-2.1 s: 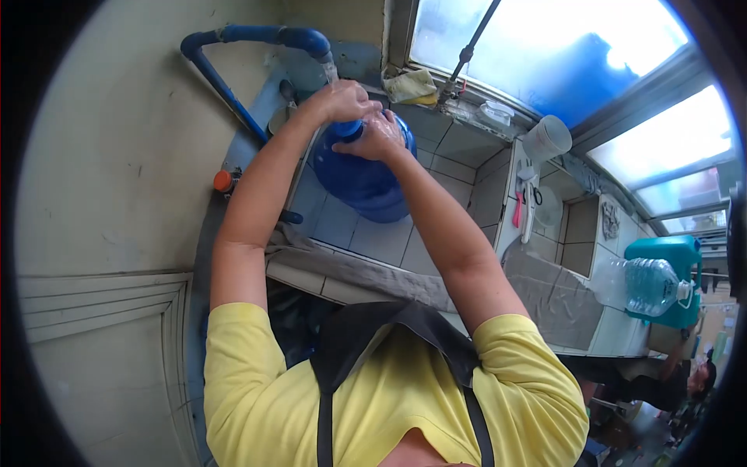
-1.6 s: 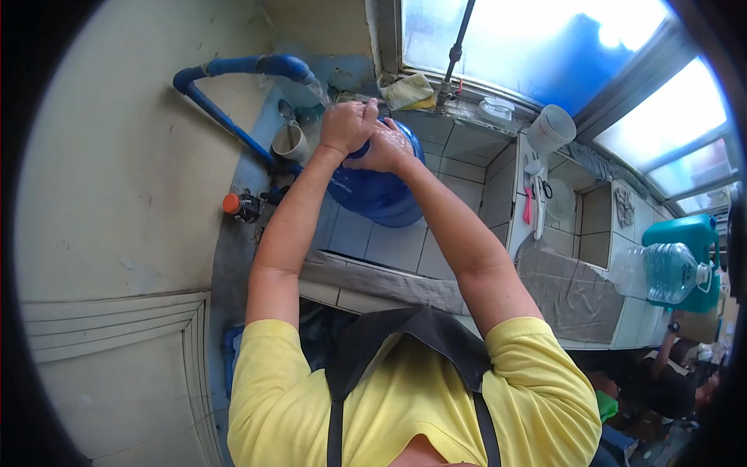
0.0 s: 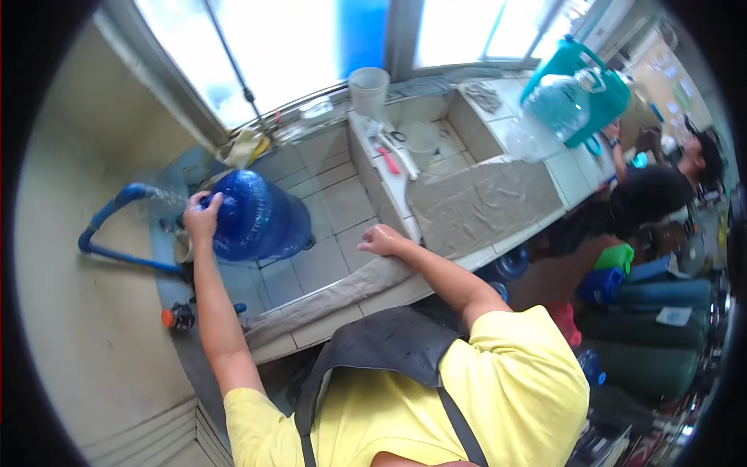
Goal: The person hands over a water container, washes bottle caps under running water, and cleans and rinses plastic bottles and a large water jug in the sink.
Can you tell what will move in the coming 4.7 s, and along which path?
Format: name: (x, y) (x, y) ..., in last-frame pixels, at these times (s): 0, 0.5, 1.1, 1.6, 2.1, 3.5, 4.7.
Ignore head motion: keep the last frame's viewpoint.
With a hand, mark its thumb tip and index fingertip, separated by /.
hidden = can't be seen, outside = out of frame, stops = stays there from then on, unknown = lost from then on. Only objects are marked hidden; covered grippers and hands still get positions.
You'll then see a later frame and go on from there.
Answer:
large blue water jug: (254, 218) (252, 218) (249, 218) (248, 215) (249, 215) (251, 215) (280, 216)
left hand: (217, 195)/(206, 194) (210, 191)/(200, 193) (210, 191)/(200, 195) (209, 190)/(201, 194) (209, 191)/(201, 195) (210, 190)/(201, 193) (165, 226)/(171, 228)

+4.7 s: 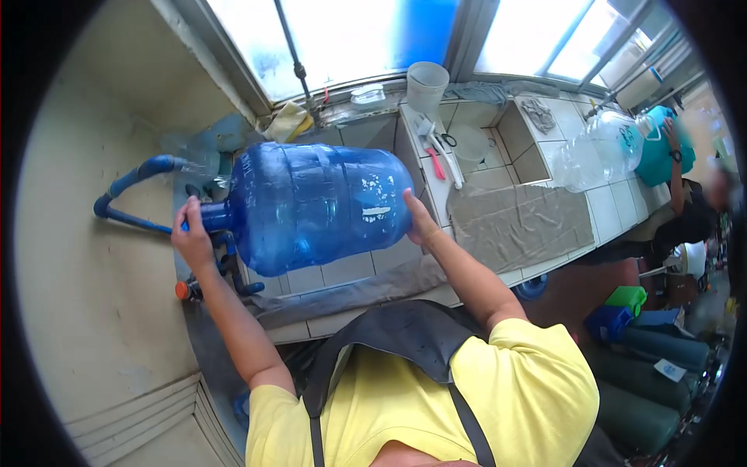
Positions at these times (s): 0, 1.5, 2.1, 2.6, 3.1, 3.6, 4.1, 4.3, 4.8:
large blue water jug: (317, 205) (315, 162) (328, 134) (331, 141) (287, 222) (277, 223) (276, 214) (272, 217) (281, 204)
small blue bottle cap: hidden hidden hidden hidden hidden hidden (218, 205) (230, 194) (242, 164)
left hand: (192, 200)/(198, 201) (297, 208)/(308, 192) (350, 196)/(365, 184) (257, 181)/(266, 174) (272, 158)/(258, 161) (262, 183)/(242, 174) (190, 193)/(206, 189) (203, 180)/(222, 174) (242, 175)/(244, 173)
right hand: (407, 185)/(387, 189) (320, 194)/(285, 85) (309, 204)/(210, 119) (381, 107)/(412, 67) (321, 176)/(326, 167) (182, 184)/(200, 192) (249, 210)/(234, 191) (240, 210)/(220, 187) (247, 175)/(237, 151)

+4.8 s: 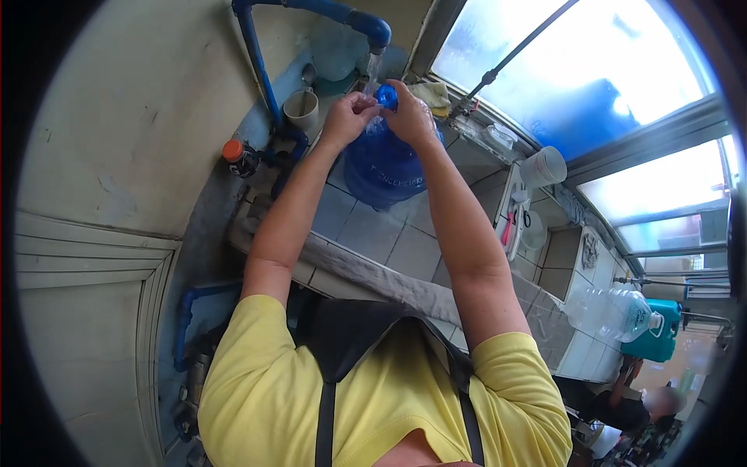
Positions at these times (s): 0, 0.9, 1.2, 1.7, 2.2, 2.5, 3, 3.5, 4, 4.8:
large blue water jug: (386, 158) (403, 164) (406, 164) (401, 160) (398, 157) (394, 154) (397, 161) (386, 158) stops
small blue bottle cap: (385, 97) (406, 107) (406, 106) (380, 104) (356, 74) (397, 90) hidden hidden hidden hidden
left hand: (376, 105)/(376, 104) (404, 108)/(402, 95) (401, 103)/(403, 100) (380, 108)/(379, 101) (367, 76)/(363, 71) (413, 97)/(410, 89) (389, 137)/(400, 116) (380, 114)/(363, 93) (388, 110)/(378, 100) (390, 111)/(379, 101)
right hand: (382, 109)/(391, 83) (398, 117)/(408, 94) (397, 117)/(406, 98) (376, 114)/(383, 101) (379, 115)/(398, 106) (366, 120)/(394, 109) (392, 172)/(415, 143) (422, 255)/(429, 254) (418, 264)/(426, 260) (419, 267)/(425, 262)

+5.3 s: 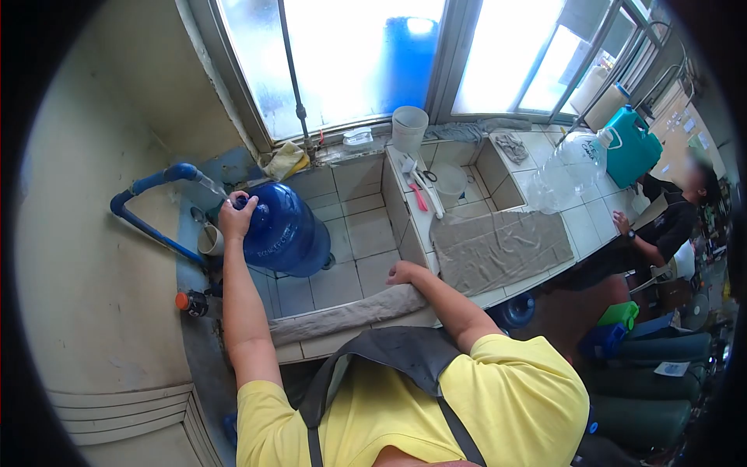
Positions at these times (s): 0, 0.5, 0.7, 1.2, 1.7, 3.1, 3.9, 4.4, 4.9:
large blue water jug: (280, 231) (280, 231) (286, 228) (326, 222) (308, 226) (306, 177) (312, 155) (343, 183) (297, 241)
left hand: (255, 197)/(246, 196) (255, 197)/(246, 195) (269, 200)/(254, 198) (286, 179)/(274, 183) (195, 253)/(205, 251) (300, 220)/(311, 207) (300, 193)/(318, 189) (284, 220)/(297, 218) (262, 178)/(253, 187)
right hand: (385, 284)/(390, 277) (385, 285)/(390, 278) (375, 263)/(378, 266) (389, 220)/(381, 239) (386, 191)/(381, 195) (298, 201)/(280, 116) (298, 209)/(272, 127) (362, 158)/(388, 119) (359, 228)/(362, 240)

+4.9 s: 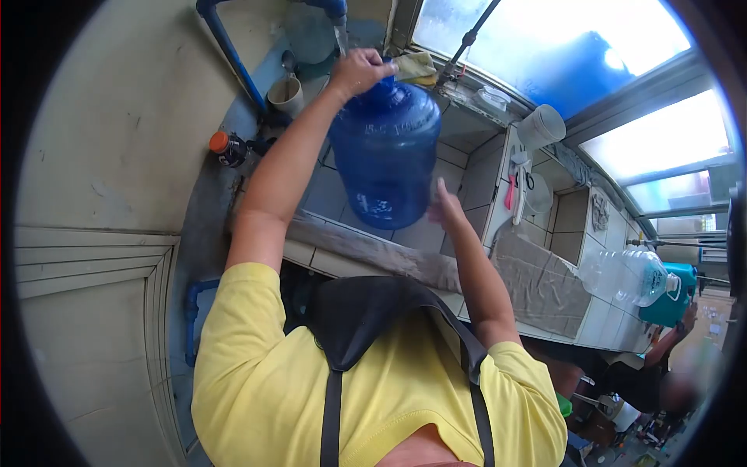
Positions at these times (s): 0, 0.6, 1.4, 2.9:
large blue water jug: (384, 152) (365, 135) (376, 124) (376, 119)
left hand: (393, 69)/(375, 70) (365, 96)/(356, 79) (363, 85)/(350, 73) (367, 79)/(356, 71)
right hand: (440, 176)/(432, 188) (317, 41)/(324, 56) (424, 230)/(427, 233) (424, 238)/(429, 236)

